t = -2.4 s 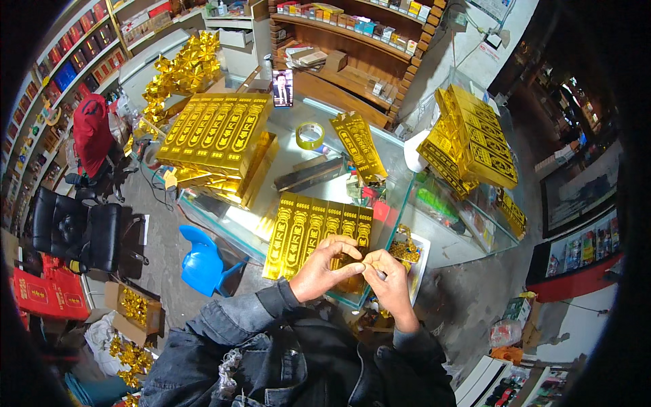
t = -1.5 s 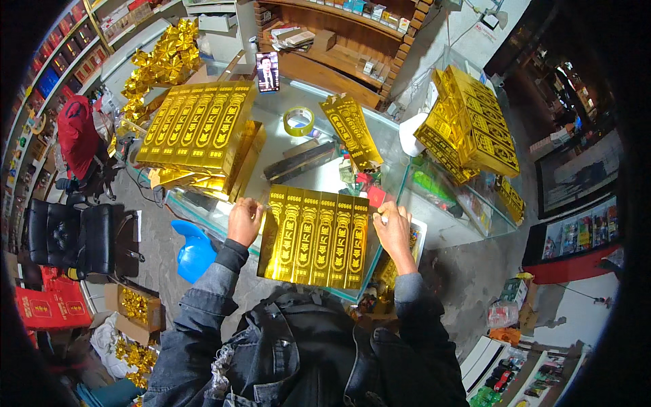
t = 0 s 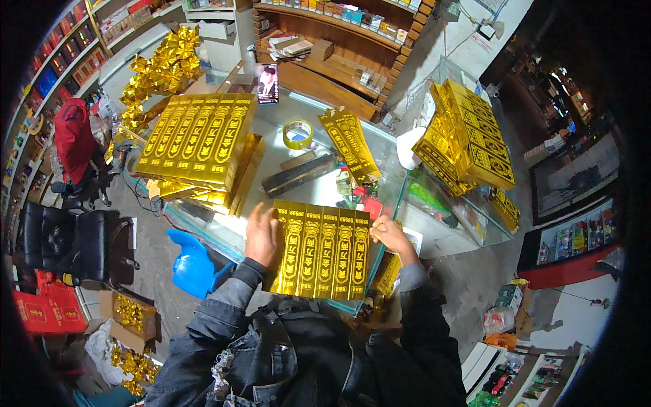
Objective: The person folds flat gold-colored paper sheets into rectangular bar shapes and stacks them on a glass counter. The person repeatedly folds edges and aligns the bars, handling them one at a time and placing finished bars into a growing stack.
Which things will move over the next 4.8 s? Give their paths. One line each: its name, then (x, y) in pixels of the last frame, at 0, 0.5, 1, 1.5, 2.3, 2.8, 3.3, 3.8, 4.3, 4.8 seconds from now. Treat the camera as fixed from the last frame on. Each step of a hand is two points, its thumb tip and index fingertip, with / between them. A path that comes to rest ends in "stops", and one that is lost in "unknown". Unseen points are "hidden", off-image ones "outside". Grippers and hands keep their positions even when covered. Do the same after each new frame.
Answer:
panel of six joined gold paper bars: (318, 251) (319, 250) (325, 257) (299, 258) (308, 254) (317, 254) (319, 255) (308, 247) (309, 256) (333, 279)
small roll of clear tape: (377, 234) (377, 231) (384, 234) (270, 189) (340, 215) (377, 241) (370, 239) (372, 241) (366, 244) (424, 302)
left hand: (278, 225)/(267, 213) (373, 259)/(372, 227) (285, 245)/(272, 231) (246, 222)/(256, 223) (297, 256)/(279, 228) (293, 256)/(276, 228) (293, 245)/(271, 212) (366, 262)/(366, 232) (349, 239)/(336, 209) (327, 329)/(320, 257)
right hand: (369, 230)/(373, 227) (372, 227)/(375, 226) (384, 220)/(385, 216) (263, 189)/(268, 175) (336, 218)/(343, 214) (371, 239)/(378, 235) (365, 236)/(373, 233) (365, 238)/(371, 235) (357, 243)/(358, 236) (402, 329)/(408, 321)

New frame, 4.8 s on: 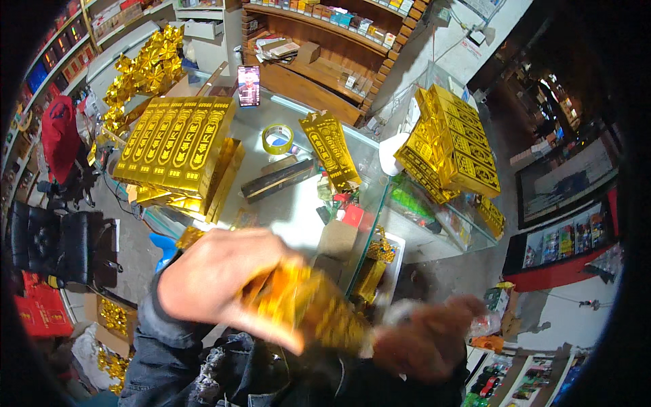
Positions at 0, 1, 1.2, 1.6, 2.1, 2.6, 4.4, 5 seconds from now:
panel of six joined gold paper bars: (295, 305) (293, 389) (304, 296) (290, 279) (279, 276) (172, 156) (173, 128) (173, 128)
small roll of clear tape: (402, 317) (456, 350) (375, 250) (348, 222) (347, 231) stops
left hand: (297, 348)/(290, 274) outside/(299, 372) (313, 279)/(294, 225) (299, 254)/(285, 213) (301, 245)/(292, 213) (276, 352)/(272, 327) (316, 266)/(315, 260) (315, 261)/(314, 255)
right hand: (378, 345)/(384, 338) (432, 360)/(448, 360) (369, 242)/(375, 238) (348, 227)/(352, 212) (308, 272)/(325, 229) (252, 172)/(253, 170) (319, 176)/(340, 160) (323, 175)/(349, 157)

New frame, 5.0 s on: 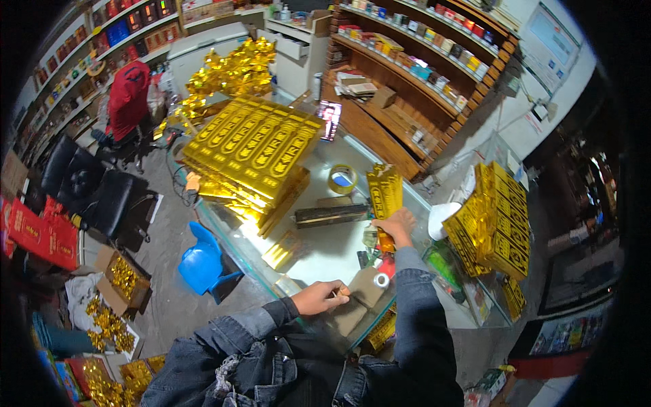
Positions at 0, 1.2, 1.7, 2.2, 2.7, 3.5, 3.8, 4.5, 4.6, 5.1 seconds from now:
printed gold paper bar sleeve: (384, 200) (338, 261) (342, 239) (343, 280) (347, 285) (357, 286) (358, 287) (346, 271) (348, 271) (344, 287)
left hand: (344, 299)/(344, 293) (342, 247)/(344, 235) (358, 260)/(346, 226) (348, 290)/(344, 249) (347, 293)/(356, 273) (360, 301)/(361, 282) (361, 302)/(364, 272) (353, 280)/(343, 242) (351, 280)/(348, 249) (351, 294)/(355, 276)
right hand: (374, 223)/(401, 212) (335, 299)/(337, 293) (339, 300)/(351, 287) (366, 291)/(364, 279) (358, 294)/(361, 281) (371, 284)/(371, 270) (371, 284)/(375, 270) (336, 285)/(360, 270) (339, 285)/(363, 266) (362, 291)/(361, 278)

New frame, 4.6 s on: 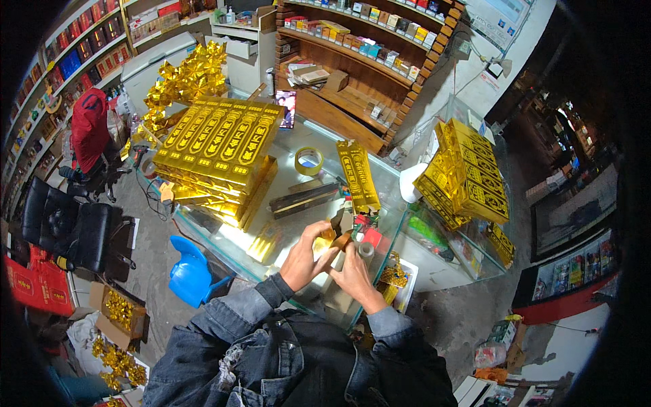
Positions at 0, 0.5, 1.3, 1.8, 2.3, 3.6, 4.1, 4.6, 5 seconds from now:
printed gold paper bar sleeve: (331, 242) (330, 257) (338, 260) (341, 255) (338, 256) (327, 272) (334, 272) (318, 255) (274, 233)
left hand: (336, 252)/(326, 222) (339, 264)/(338, 246) (350, 275)/(339, 243) (338, 272)/(333, 244) (335, 272)/(329, 247) (315, 290)/(311, 269) (318, 291)/(313, 270) (319, 285)/(305, 259) (272, 266)/(251, 242)
right hand: (326, 262)/(345, 238) (349, 260)/(345, 247) (351, 255)/(348, 243) (353, 248)/(347, 239) (352, 249)/(348, 242) unknown

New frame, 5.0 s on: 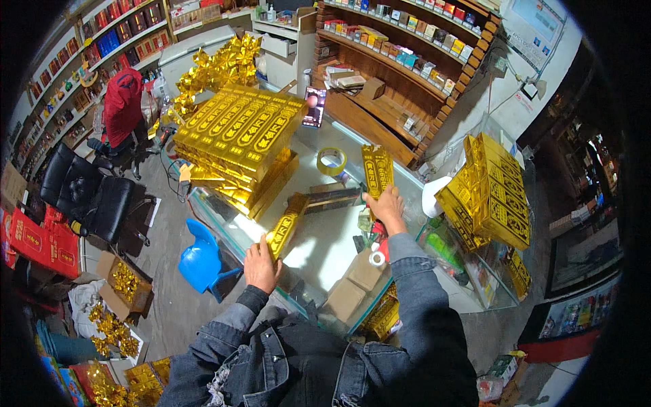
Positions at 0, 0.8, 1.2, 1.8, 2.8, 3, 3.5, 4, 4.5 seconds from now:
printed gold paper bar sleeve: (378, 175) (379, 168) (319, 221) (325, 244) (328, 269) (325, 275) (342, 282) (351, 241) (358, 241)
left hand: (279, 262)/(262, 234) (316, 238)/(296, 209) (329, 242)/(330, 221) (308, 256)/(336, 245) (316, 293)/(333, 266) (311, 306)/(324, 263) (321, 313)/(330, 262) (345, 280)/(337, 248) (344, 274)/(333, 234)
right hand: (369, 195)/(389, 184) (372, 213)/(389, 202) (323, 288)/(342, 250) (351, 240)/(372, 210) (368, 245)/(369, 238) (365, 280)/(367, 276) (363, 304)/(358, 288) (350, 254)/(350, 234) (360, 244)/(374, 228)

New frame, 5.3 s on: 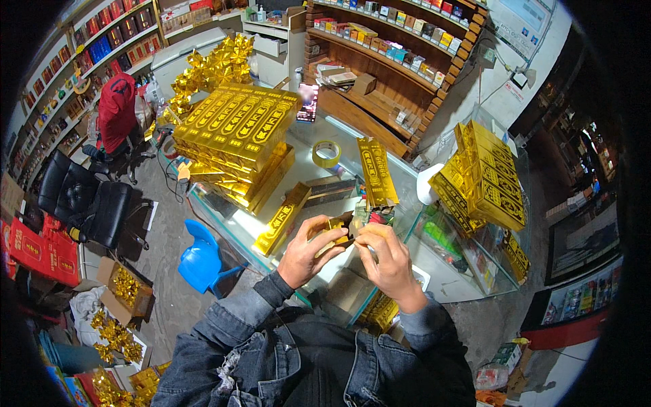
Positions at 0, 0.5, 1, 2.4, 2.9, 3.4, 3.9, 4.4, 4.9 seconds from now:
printed gold paper bar sleeve: (337, 234) (343, 238) (343, 245) (342, 243) (345, 248) (348, 235) (310, 219) (310, 215) (293, 229)
left hand: (341, 252)/(344, 230) (345, 254)/(349, 242) (350, 263)/(341, 228) (345, 257)/(346, 244) (352, 260)/(339, 231) (344, 255)/(335, 221) (315, 235)/(317, 213) (321, 235)/(319, 209) (345, 211)/(336, 193)
right hand: (357, 245)/(358, 235) (368, 228)/(365, 217) (358, 234)/(353, 225) (363, 245)/(361, 231) (358, 243)/(356, 229) (374, 220)/(361, 218) (365, 194)/(385, 182) (371, 188)/(391, 181) (388, 182)/(395, 191)

